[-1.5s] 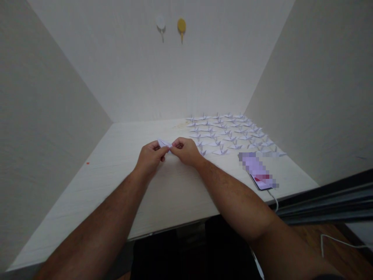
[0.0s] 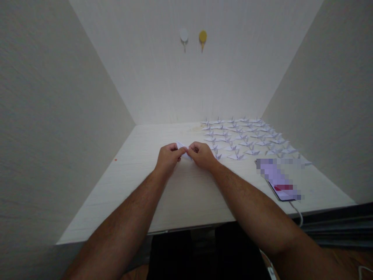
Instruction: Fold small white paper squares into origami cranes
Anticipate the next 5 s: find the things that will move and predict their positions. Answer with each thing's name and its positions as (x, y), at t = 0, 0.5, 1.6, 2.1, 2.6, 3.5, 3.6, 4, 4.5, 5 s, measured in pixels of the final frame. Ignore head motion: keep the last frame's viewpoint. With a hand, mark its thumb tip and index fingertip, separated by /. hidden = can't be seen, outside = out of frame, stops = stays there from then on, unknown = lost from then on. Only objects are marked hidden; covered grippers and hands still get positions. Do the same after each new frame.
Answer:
partly folded white origami paper: (183, 148) (182, 147) (184, 152) (182, 153) (183, 153) (182, 156) (182, 156) (182, 156) (183, 155) (184, 151)

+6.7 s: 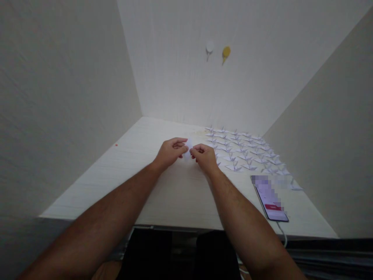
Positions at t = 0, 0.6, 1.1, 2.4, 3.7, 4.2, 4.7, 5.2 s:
left hand: (188, 149)/(188, 143) (187, 152)/(187, 153) (187, 151)/(184, 155) (188, 146)/(186, 150) stops

